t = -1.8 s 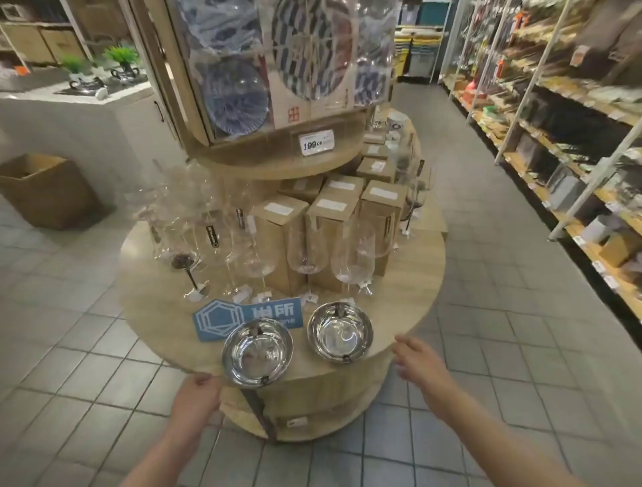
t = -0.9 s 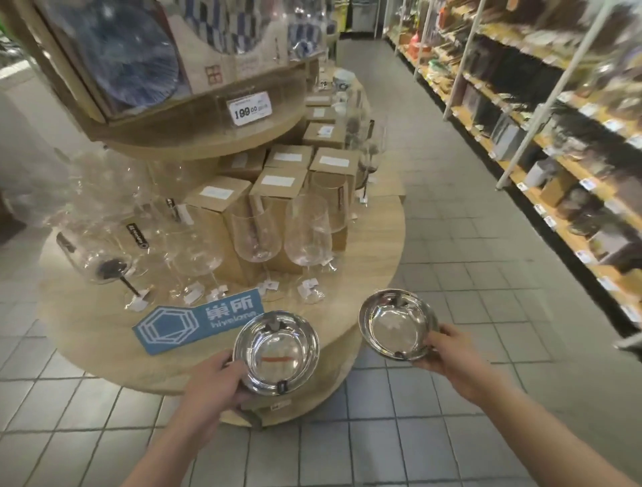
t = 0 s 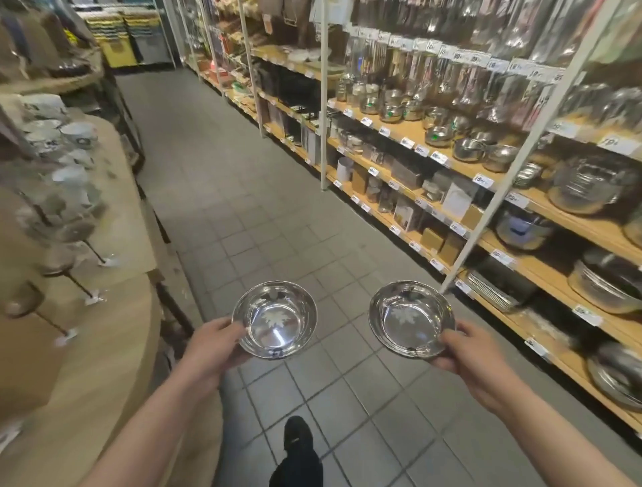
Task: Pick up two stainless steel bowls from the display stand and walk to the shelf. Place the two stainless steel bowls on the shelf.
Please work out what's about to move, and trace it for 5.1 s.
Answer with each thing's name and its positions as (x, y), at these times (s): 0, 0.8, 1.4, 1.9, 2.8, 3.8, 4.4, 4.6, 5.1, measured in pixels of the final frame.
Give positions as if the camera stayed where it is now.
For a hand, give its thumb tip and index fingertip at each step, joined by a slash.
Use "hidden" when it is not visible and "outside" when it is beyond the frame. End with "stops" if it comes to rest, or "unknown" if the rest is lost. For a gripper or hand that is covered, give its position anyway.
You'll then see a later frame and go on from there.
shiny wide-rimmed steel bowl: (275, 319) (334, 178) (356, 124) (366, 103) (411, 116) hidden hidden hidden hidden
shiny wide-rimmed steel bowl: (412, 319) (412, 183) (411, 128) (404, 112) (426, 111) (412, 121) stops
left hand: (245, 334)/(252, 331) (318, 180)/(320, 179) (342, 128)/(346, 125) (355, 104)/(356, 102) (407, 120)/(407, 118) (406, 119)/(409, 120) (405, 122)/(408, 122) (403, 121)/(407, 122) (406, 104)/(407, 107)
right hand: (433, 341)/(429, 328) (423, 201)/(422, 197) (422, 139)/(424, 138) (410, 121)/(411, 122) (429, 118)/(429, 116) (418, 125)/(417, 129) (416, 129)/(418, 131) (417, 129)/(417, 131) (430, 115)/(428, 115)

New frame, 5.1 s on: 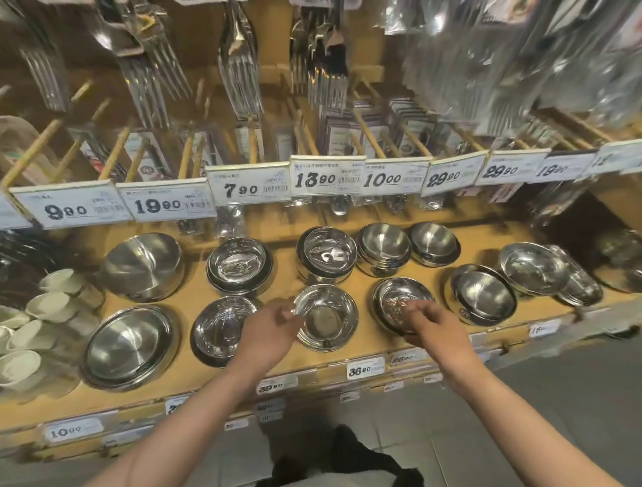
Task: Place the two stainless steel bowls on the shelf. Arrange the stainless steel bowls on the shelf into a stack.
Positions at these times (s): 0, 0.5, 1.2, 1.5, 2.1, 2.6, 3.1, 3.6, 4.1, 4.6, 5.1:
shiny wide-rimmed steel bowl: (533, 268) (533, 268) (533, 268) (533, 269) (552, 266) (568, 273) (535, 258) (466, 257) (411, 271) (344, 303) (327, 313)
small brushed steel bowl: (483, 294) (483, 294) (483, 294) (483, 294) (483, 294) (492, 291) (459, 273) (371, 297) (317, 301) (260, 312) (233, 316)
left hand: (300, 312)/(297, 308) (350, 300)/(357, 295) (453, 291)/(459, 290) (438, 290)/(440, 287) (474, 292)/(457, 282) (474, 286)/(476, 293) (448, 287)/(446, 279) (352, 321)/(354, 320) (299, 326)/(301, 321) (237, 326)/(241, 322) (208, 326)/(212, 324)
right hand: (408, 308)/(401, 309) (484, 316)/(474, 315) (564, 276)/(568, 272) (549, 275)/(545, 274) (569, 279)/(559, 275) (584, 287)/(575, 282) (552, 267)/(546, 267) (483, 265)/(480, 250) (437, 272)/(425, 257) (370, 298)/(368, 290) (354, 302)/(351, 307)

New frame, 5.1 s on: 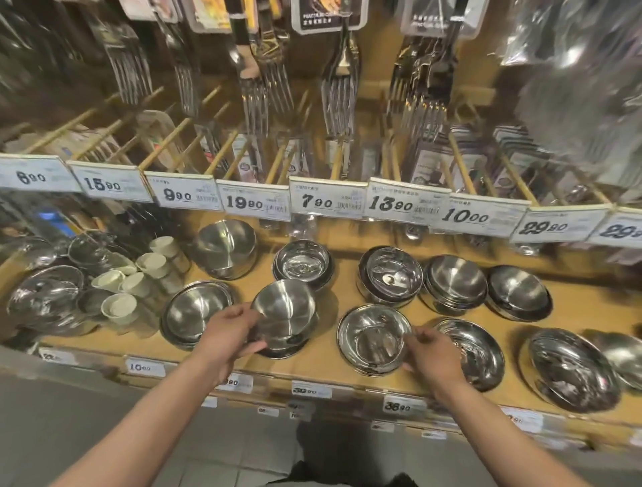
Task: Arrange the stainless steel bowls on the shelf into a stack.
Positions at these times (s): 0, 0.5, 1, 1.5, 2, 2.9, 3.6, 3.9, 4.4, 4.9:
small brushed steel bowl: (284, 313) (276, 314) (356, 312) (456, 334) (552, 332) (638, 356) outside outside stops
deep polished steel bowl: (570, 370) (570, 370) (570, 370) (570, 370) (570, 370) (570, 370) (570, 370) (570, 370) (570, 370) (548, 360)
left hand: (261, 316)/(265, 315) (253, 318)/(258, 317) (333, 313)/(339, 304) (434, 340)/(440, 331) (533, 338)/(531, 335) (636, 335)/(625, 337) (638, 347)/(619, 350) outside (491, 339)/(498, 338) (456, 368)/(437, 367)
right hand: (405, 332)/(400, 337) (398, 332)/(399, 328) (501, 362)/(491, 360) (628, 392)/(618, 397) outside outside outside outside (596, 389)/(592, 383) (577, 381)/(577, 373)

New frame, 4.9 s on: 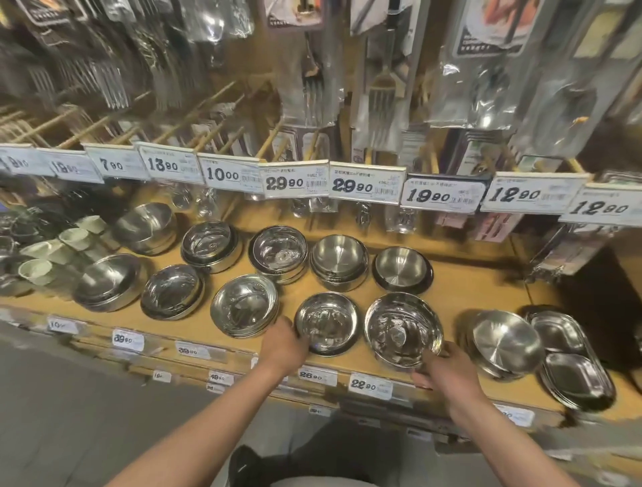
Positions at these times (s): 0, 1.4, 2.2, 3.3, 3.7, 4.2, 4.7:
deep polished steel bowl: (403, 330) (337, 317) (414, 335) (389, 321) stops
small polished steel bowl: (327, 322) (254, 293) (325, 307) (226, 279) (199, 276) (185, 271) (177, 274)
shiny wide-rimmed steel bowl: hidden hidden (323, 327) (323, 327) (309, 313) (226, 293) (203, 291)
left hand: (306, 332)/(293, 331) (229, 307)/(222, 299) (304, 317)/(303, 313) (205, 292)/(205, 287) (181, 284)/(183, 283) (162, 281)/(167, 278) (156, 282)/(159, 278)
right hand: (421, 350)/(426, 343) (356, 329)/(352, 324) (430, 358)/(444, 347) (329, 341)/(327, 345) (320, 332)/(329, 334) (261, 314)/(270, 302) (249, 316)/(261, 311)

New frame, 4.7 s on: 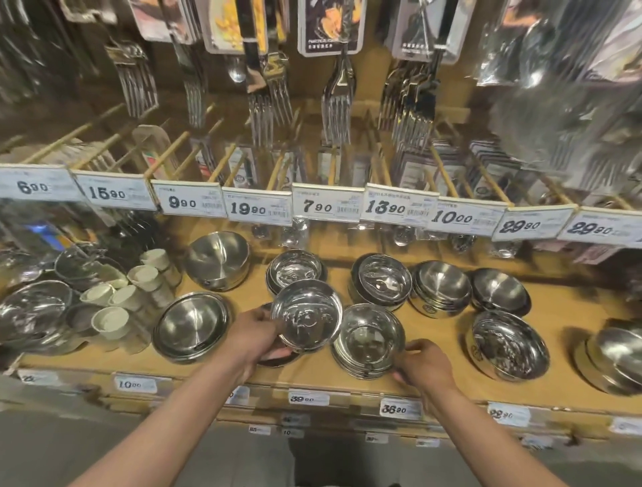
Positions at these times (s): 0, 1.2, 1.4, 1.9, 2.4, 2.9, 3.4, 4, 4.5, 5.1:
small polished steel bowl: (306, 315) (192, 344) (182, 367) (213, 364) (281, 339) (281, 335) (280, 338) (280, 338) (280, 338) hidden
shiny wide-rimmed steel bowl: (369, 336) (355, 343) stops
small polished steel bowl: (277, 351) (277, 351) (277, 331) (291, 320) (383, 318) (384, 326) (376, 323) (372, 317) (322, 309) (282, 324)
left hand: (289, 327)/(287, 322) (176, 368)/(174, 363) (162, 388)/(159, 386) (192, 385)/(190, 378) (264, 347)/(261, 349) (259, 348)/(258, 350) (356, 323)/(344, 316) (346, 325)/(342, 313) (292, 301)/(288, 307) (256, 324)/(255, 329)
right hand: (389, 356)/(400, 349) (280, 353)/(289, 350) (276, 343)/(287, 345) (305, 330)/(306, 320) (397, 335)/(395, 332) (398, 342)/(397, 340) (389, 336)/(398, 330) (383, 329)/(392, 302) (342, 325)/(347, 304) (295, 333)/(303, 322)

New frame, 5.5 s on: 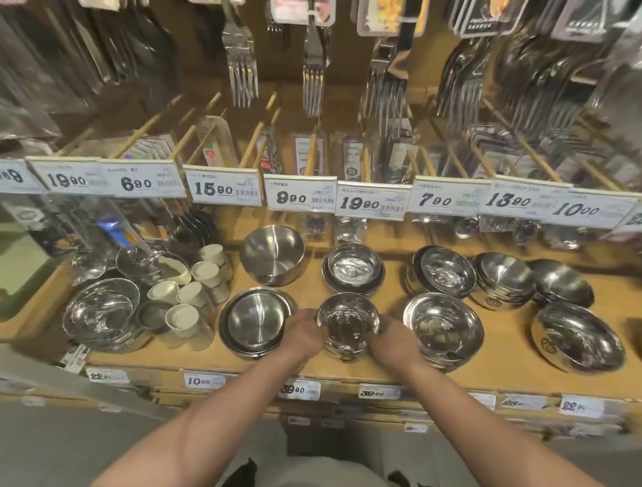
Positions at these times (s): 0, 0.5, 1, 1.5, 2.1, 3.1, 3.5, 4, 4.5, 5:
shiny wide-rimmed steel bowl: (443, 328) (443, 328) (443, 328) (463, 342) (463, 341) (462, 338) (458, 337) (455, 334) stops
left hand: (319, 326)/(318, 320) (323, 317)/(324, 327) (415, 335)/(410, 344) (417, 334)/(406, 335) (404, 332)/(401, 327) (403, 331)/(407, 337) (402, 331)/(406, 333) (402, 331)/(391, 315) (411, 333)/(393, 317) (407, 331)/(388, 314)
right hand: (370, 333)/(370, 330) (363, 330)/(369, 330) (481, 319)/(483, 309) (463, 334)/(471, 344) (465, 341)/(477, 348) (464, 335)/(484, 345) (459, 330)/(480, 343) (459, 331)/(481, 342) (463, 329)/(476, 345) (463, 329)/(475, 344)

